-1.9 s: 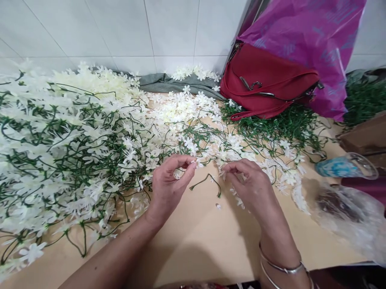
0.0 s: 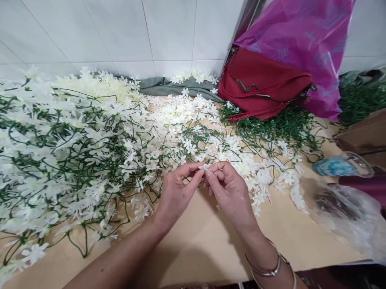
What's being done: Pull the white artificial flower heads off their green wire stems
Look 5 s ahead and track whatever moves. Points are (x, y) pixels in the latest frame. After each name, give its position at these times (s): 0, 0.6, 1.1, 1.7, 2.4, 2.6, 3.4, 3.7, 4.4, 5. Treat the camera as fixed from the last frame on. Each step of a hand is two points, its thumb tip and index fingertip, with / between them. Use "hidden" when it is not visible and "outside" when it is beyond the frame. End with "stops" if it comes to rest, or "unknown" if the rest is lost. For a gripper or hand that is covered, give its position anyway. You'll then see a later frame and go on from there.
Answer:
green wire stem: hidden hidden hidden hidden hidden hidden (183, 171) (182, 166) (199, 168) (207, 174)
white flower head: (204, 167) (204, 169) (204, 167) (206, 168) (209, 171) (210, 170) (221, 172) (216, 169) (219, 169) (216, 174)
left hand: (203, 171)/(205, 166) (203, 172)/(203, 167) (203, 171)/(202, 169) (205, 171)/(205, 170) (206, 173)/(208, 170) (202, 169)/(205, 165) (198, 168)/(199, 149) (197, 166)/(195, 147) (200, 167)/(202, 165) (208, 177)/(210, 175)
right hand: (206, 170)/(210, 178) (208, 171)/(211, 175) (210, 171)/(207, 174) (211, 171)/(208, 178) (213, 170)/(211, 171) (218, 171)/(217, 172) (220, 172)/(231, 173) (215, 169)/(223, 170) (218, 171)/(226, 170) (216, 172)/(224, 174)

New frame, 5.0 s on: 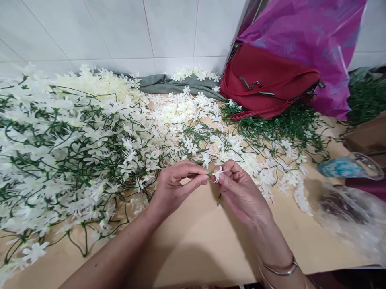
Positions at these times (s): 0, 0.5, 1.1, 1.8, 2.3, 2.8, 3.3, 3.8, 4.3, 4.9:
forked green wire stem: (209, 176) (209, 176) (209, 176) (209, 176) (211, 174) (211, 186) (199, 185) (201, 168) (199, 165) (202, 173)
left hand: (209, 178)/(211, 176) (206, 177)/(209, 177) (205, 179)/(208, 180) (169, 156)/(130, 127) (199, 171)/(205, 159) (213, 187)/(216, 178) (202, 171)/(204, 166) (204, 170)/(204, 164) (197, 165)/(201, 166) (217, 170)/(219, 164)
right hand: (218, 173)/(226, 175) (212, 176)/(223, 178) (210, 177)/(226, 181) (227, 164)/(235, 169) (224, 178)/(222, 185) (220, 180)/(220, 190) (213, 173)/(213, 177) (211, 172)/(214, 172) (215, 171)/(217, 168) (250, 159)/(252, 158)

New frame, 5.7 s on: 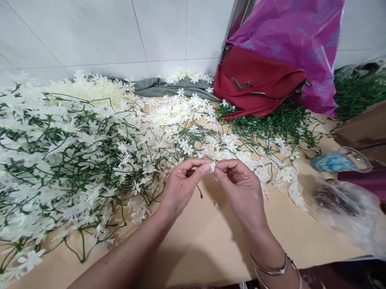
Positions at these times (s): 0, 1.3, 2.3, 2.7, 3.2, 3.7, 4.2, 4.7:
forked green wire stem: (199, 185) (191, 182) (194, 178) (202, 169) (200, 166) (201, 169) (200, 172) (202, 167)
left hand: (210, 165)/(211, 164) (207, 169)/(206, 173) (180, 149)/(199, 154) (206, 166)/(208, 163) (200, 161)/(203, 159) (204, 166)/(207, 165) (205, 168)/(207, 173) (205, 168)/(206, 168)
right hand: (214, 168)/(216, 169) (214, 170)/(218, 172) (214, 167)/(220, 171) (217, 167)/(222, 170) (215, 166)/(217, 168) (211, 170)/(212, 173) (207, 169)/(209, 173) (211, 167)/(213, 171)

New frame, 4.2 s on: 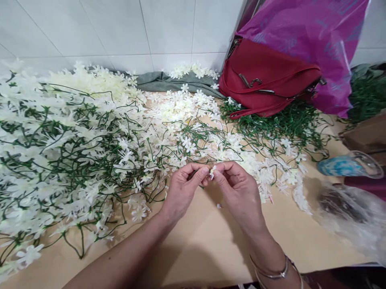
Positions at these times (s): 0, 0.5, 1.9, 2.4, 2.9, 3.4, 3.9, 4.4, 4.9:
forked green wire stem: (204, 172) (206, 167) hidden hidden hidden hidden hidden (212, 175) (215, 177)
white flower head: hidden hidden hidden hidden hidden hidden (208, 150) (220, 163) (221, 163)
left hand: (209, 168)/(211, 173) (209, 168)/(210, 168) (202, 167)/(210, 158) (211, 174)/(219, 166) (202, 168)/(207, 158) (201, 152)/(206, 146) (204, 153)/(207, 154) (217, 164)/(220, 160) (219, 165)/(220, 162)
right hand: (211, 169)/(213, 174) (215, 167)/(217, 171) (230, 166)/(231, 169) (218, 173)/(218, 176) (246, 161)/(255, 166) (250, 160)/(260, 164) (232, 163)/(234, 163) (225, 167)/(224, 166) (223, 167)/(227, 164)

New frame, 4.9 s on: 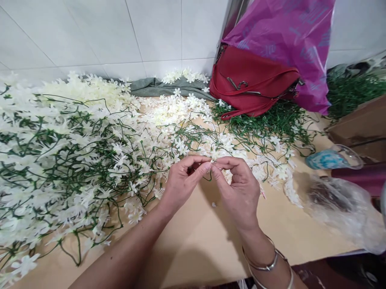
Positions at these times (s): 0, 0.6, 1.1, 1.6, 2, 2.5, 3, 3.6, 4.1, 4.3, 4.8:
forked green wire stem: (207, 177) (206, 176) (201, 164) (193, 169) (207, 168) (209, 168) (208, 167) (208, 169) (205, 166) (206, 164) (203, 162)
white flower head: hidden hidden hidden hidden (217, 155) (200, 147) (196, 147) (200, 155) hidden hidden hidden
white flower head: (212, 162) (212, 166) (216, 168) (200, 182) (214, 168) (222, 163) (218, 167) (213, 169) (209, 169) stops
left hand: (210, 164)/(211, 162) (210, 167)/(210, 163) (193, 154)/(203, 150) (189, 156)/(190, 144) (208, 169)/(214, 166) (202, 164)/(204, 167) (208, 167)/(210, 167) (208, 170)/(209, 173) (206, 170)/(207, 174) stops
right hand: (214, 166)/(218, 163) (213, 166)/(215, 163) (215, 168)/(221, 171) (199, 179)/(207, 183) (214, 170)/(220, 173) (220, 164)/(227, 165) (218, 165)/(221, 165) (212, 168)/(216, 170) (207, 169)/(212, 171) (207, 168)/(211, 171) (208, 167)/(213, 168)

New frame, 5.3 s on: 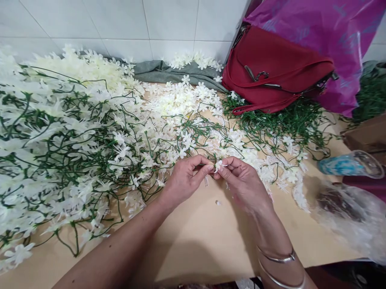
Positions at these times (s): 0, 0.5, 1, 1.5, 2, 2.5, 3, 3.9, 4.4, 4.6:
green wire stem: hidden hidden hidden hidden (217, 164) (197, 199) (195, 186) stops
left hand: (213, 166)/(214, 171) (212, 167)/(212, 172) (212, 163)/(213, 166) (202, 157)/(193, 136) (217, 168)/(223, 165) (215, 160)/(219, 174) (207, 178)/(205, 183) (200, 172)/(199, 176) stops
right hand: (216, 166)/(219, 167) (214, 166)/(217, 167) (217, 166)/(219, 166) (210, 173)/(212, 175) (216, 170)/(214, 176) (245, 159)/(243, 161) (217, 172)/(214, 174) (206, 172)/(204, 166) (208, 171)/(208, 174) (209, 170)/(209, 176)

